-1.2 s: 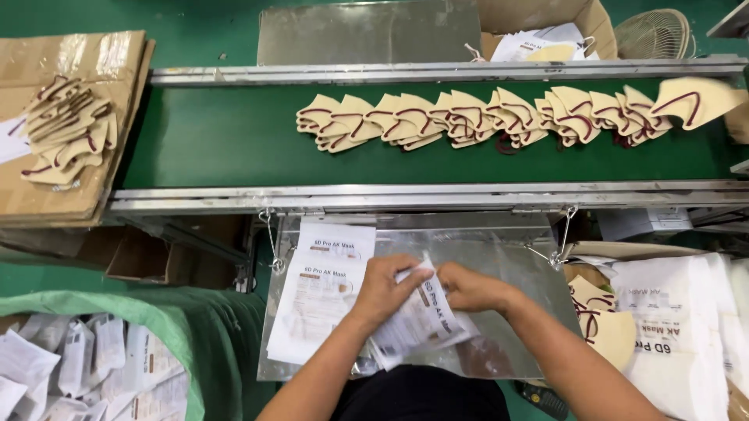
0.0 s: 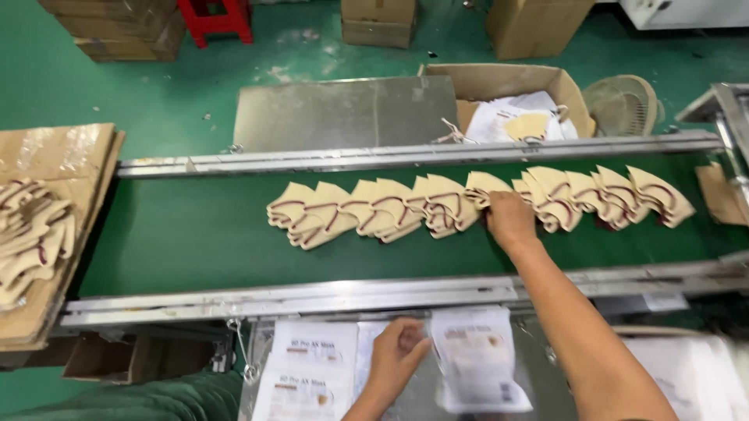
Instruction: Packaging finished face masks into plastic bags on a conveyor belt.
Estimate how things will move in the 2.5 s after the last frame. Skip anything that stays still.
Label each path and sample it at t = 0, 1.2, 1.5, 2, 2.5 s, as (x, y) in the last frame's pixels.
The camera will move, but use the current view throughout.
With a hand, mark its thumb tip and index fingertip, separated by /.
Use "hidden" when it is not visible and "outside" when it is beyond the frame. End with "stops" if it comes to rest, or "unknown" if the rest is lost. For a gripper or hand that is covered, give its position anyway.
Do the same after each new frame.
bunch of beige face masks with maroon loops: (392, 207) (398, 239) (383, 231) (415, 261) (403, 381)
left hand: (420, 331)/(409, 320) (387, 252)/(376, 202) (377, 244)/(369, 208) (290, 270)/(279, 256) (379, 394)/(363, 311)
right hand: (486, 211)/(493, 196) (393, 255)/(404, 180) (370, 246)/(371, 206) (379, 245)/(380, 236) (387, 358)/(397, 339)

